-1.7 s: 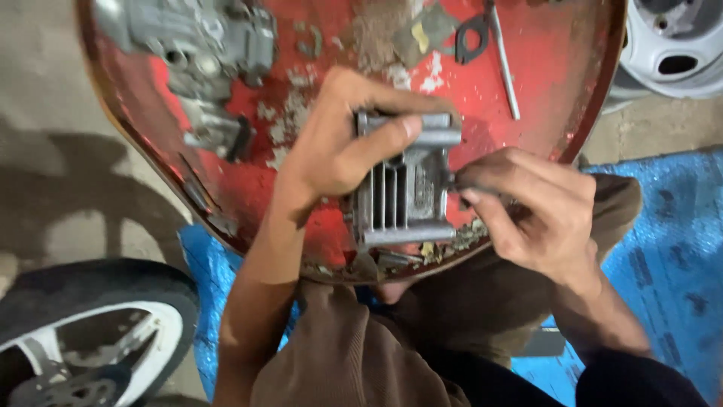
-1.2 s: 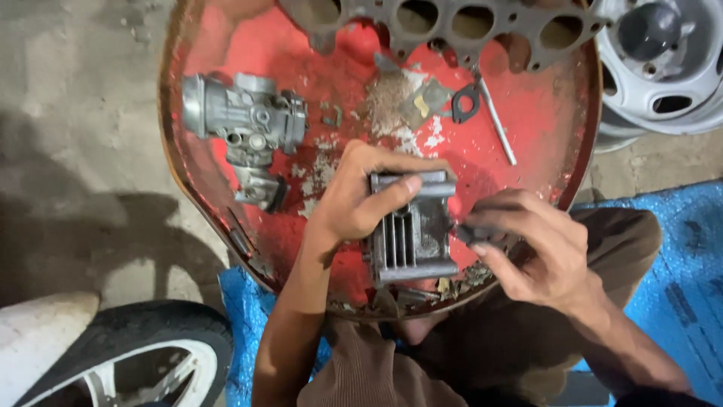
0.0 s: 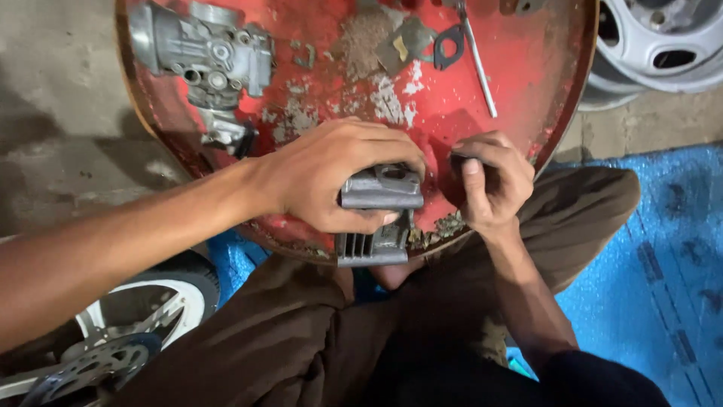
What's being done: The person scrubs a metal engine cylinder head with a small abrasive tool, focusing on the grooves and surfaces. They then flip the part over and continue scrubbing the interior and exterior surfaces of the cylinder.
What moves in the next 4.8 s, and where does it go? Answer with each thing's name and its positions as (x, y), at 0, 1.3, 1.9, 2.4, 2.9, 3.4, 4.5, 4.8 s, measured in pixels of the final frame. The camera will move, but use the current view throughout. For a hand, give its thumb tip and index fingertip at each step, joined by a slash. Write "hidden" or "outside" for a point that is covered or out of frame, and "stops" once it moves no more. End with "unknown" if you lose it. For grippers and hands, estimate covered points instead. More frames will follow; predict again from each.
finned metal cylinder head: (376, 217) (372, 176) (371, 177) (366, 179) stops
flat silver cutter blade: hidden (451, 160) (441, 161) (457, 170) (434, 184) (435, 179) stops
left hand: (383, 221)/(416, 176) (390, 159)/(412, 144) (389, 159)/(414, 139) (384, 166)/(413, 138) (384, 168)/(413, 140) (379, 170)/(413, 144) (379, 165)/(408, 148) (378, 167)/(407, 142)
right hand: (465, 160)/(459, 149) (440, 162)/(452, 156) (444, 166)/(440, 154) (446, 171)/(448, 158) (420, 191)/(428, 179) (423, 188)/(429, 179) (419, 179)/(424, 176) (419, 177)/(424, 174)

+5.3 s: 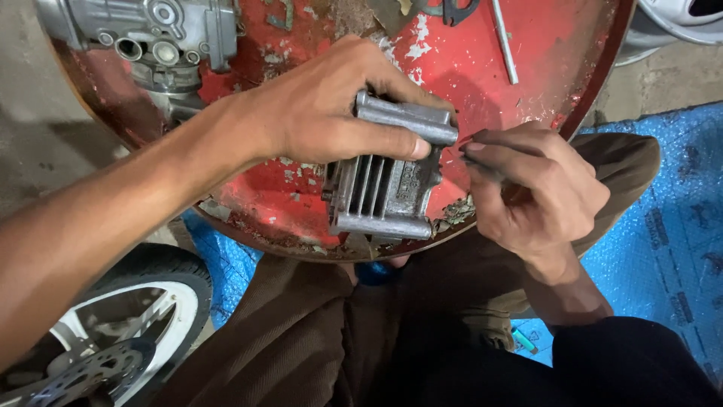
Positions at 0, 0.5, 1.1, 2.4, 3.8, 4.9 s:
finned metal cylinder head: (390, 170) (392, 165) (394, 165) (392, 165) (390, 180) (397, 183)
flat silver cutter blade: (480, 162) (474, 149) (478, 147) (475, 152) (471, 172) (481, 177)
left hand: (411, 156)/(435, 134) (416, 143)/(437, 122) (416, 147)/(435, 132) (414, 147)/(438, 129) (412, 169)/(444, 142) (451, 131)/(436, 143)
right hand: (474, 150)/(484, 150) (474, 150)/(476, 136) (475, 148)/(479, 137) (469, 153)/(474, 140) (463, 168)/(472, 162) (470, 175)/(474, 163)

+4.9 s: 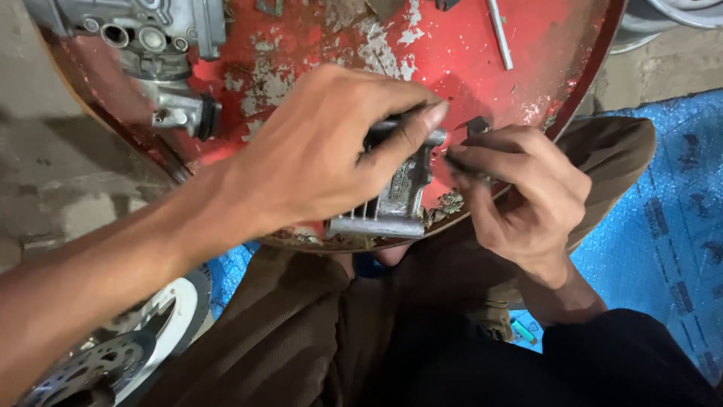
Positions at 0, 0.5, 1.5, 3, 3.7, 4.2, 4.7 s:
finned metal cylinder head: (382, 175) (378, 181) (379, 181) (382, 193) (380, 193) (373, 192) (369, 187)
flat silver cutter blade: (469, 167) (444, 178) (447, 177) (500, 91) (488, 89) stops
small dark piece of sandpaper: hidden hidden hidden (481, 149) (462, 168) (439, 176) (423, 170)
left hand: (434, 120)/(420, 134) (431, 132)/(411, 144) (426, 127)/(411, 139) (428, 155)/(426, 146) (424, 145)/(403, 153) (420, 144)/(405, 146) (414, 139)/(416, 97)
right hand: (460, 166)/(462, 153) (437, 186)/(442, 173) (438, 183)/(446, 173) (478, 93)/(491, 77) (462, 168)/(484, 159) (449, 180)/(470, 156) (429, 176)/(449, 166)

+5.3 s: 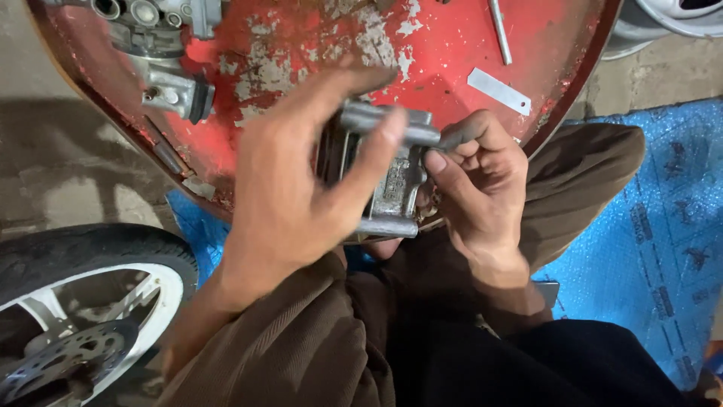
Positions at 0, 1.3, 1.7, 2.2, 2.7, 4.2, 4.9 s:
small dark piece of sandpaper: (430, 156) (417, 185) (414, 187) (411, 188) (414, 182) hidden hidden
left hand: (401, 126)/(388, 80) (406, 165)/(392, 78) (404, 165)/(386, 81) (398, 160)/(394, 90) (393, 156)/(392, 94) (396, 160)/(394, 96) (396, 164)/(395, 96)
right hand: (432, 159)/(452, 154) (419, 204)/(420, 194) (433, 203)/(426, 188) (427, 187)/(431, 178) (432, 185)/(430, 179) (426, 189)/(422, 185) (435, 189)/(430, 187)

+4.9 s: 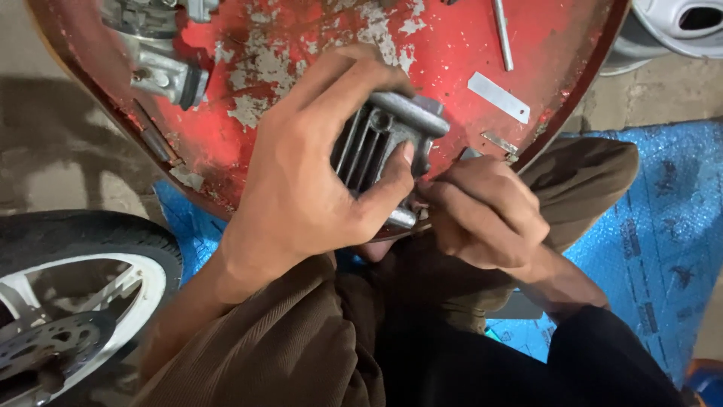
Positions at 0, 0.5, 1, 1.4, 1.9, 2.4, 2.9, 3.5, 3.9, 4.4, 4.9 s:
left hand: (404, 159)/(409, 90) (404, 156)/(411, 86) (405, 157)/(412, 88) (407, 163)/(414, 94) (404, 164)/(408, 92) (402, 160)/(407, 96) (401, 165)/(410, 98) (405, 166)/(411, 92) (403, 168)/(411, 102) (405, 167)/(414, 104) (401, 166)/(417, 104)
right hand: (436, 188)/(432, 186) (432, 188)/(425, 186) (440, 183)/(431, 178) (436, 204)/(426, 195) (443, 187)/(434, 180) (437, 185)/(432, 179) (438, 209)/(434, 197) (437, 187)/(435, 181) (445, 209)/(439, 199) (439, 192)/(440, 184) (440, 210)/(435, 205)

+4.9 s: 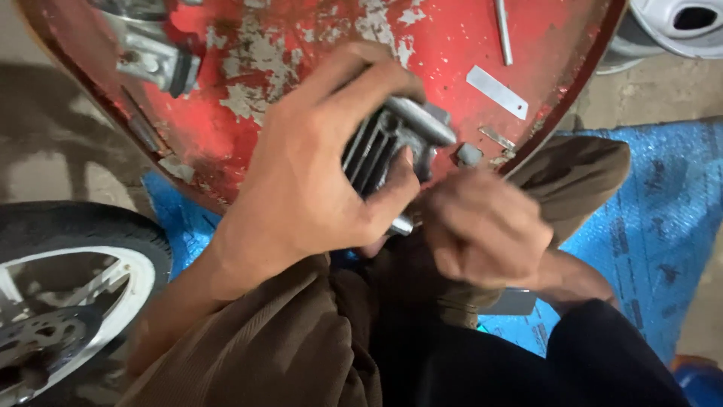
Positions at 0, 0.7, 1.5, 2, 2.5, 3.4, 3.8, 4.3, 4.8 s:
finned metal cylinder head: (394, 161) (396, 162) (396, 165) (398, 165) (397, 168) (399, 169) (401, 172) (398, 175) (402, 169)
small dark piece of sandpaper: hidden (468, 183) (431, 181) (424, 168) (426, 168) (427, 171) (426, 172) (429, 181) (431, 171)
left hand: (401, 162)/(419, 96) (404, 162)/(419, 96) (408, 164)/(420, 99) (411, 172)/(427, 102) (411, 175)/(426, 103) (408, 170)/(430, 99) (412, 171)/(433, 107) (413, 180)/(427, 116) (414, 176)/(429, 103)
right hand: (439, 207)/(434, 202) (470, 187)/(479, 177) (421, 187)/(452, 195) (418, 180)/(447, 177) (416, 175)/(445, 184) (421, 180)/(447, 179) (424, 186)/(449, 182) (425, 196)/(448, 184) (428, 186)/(454, 181)

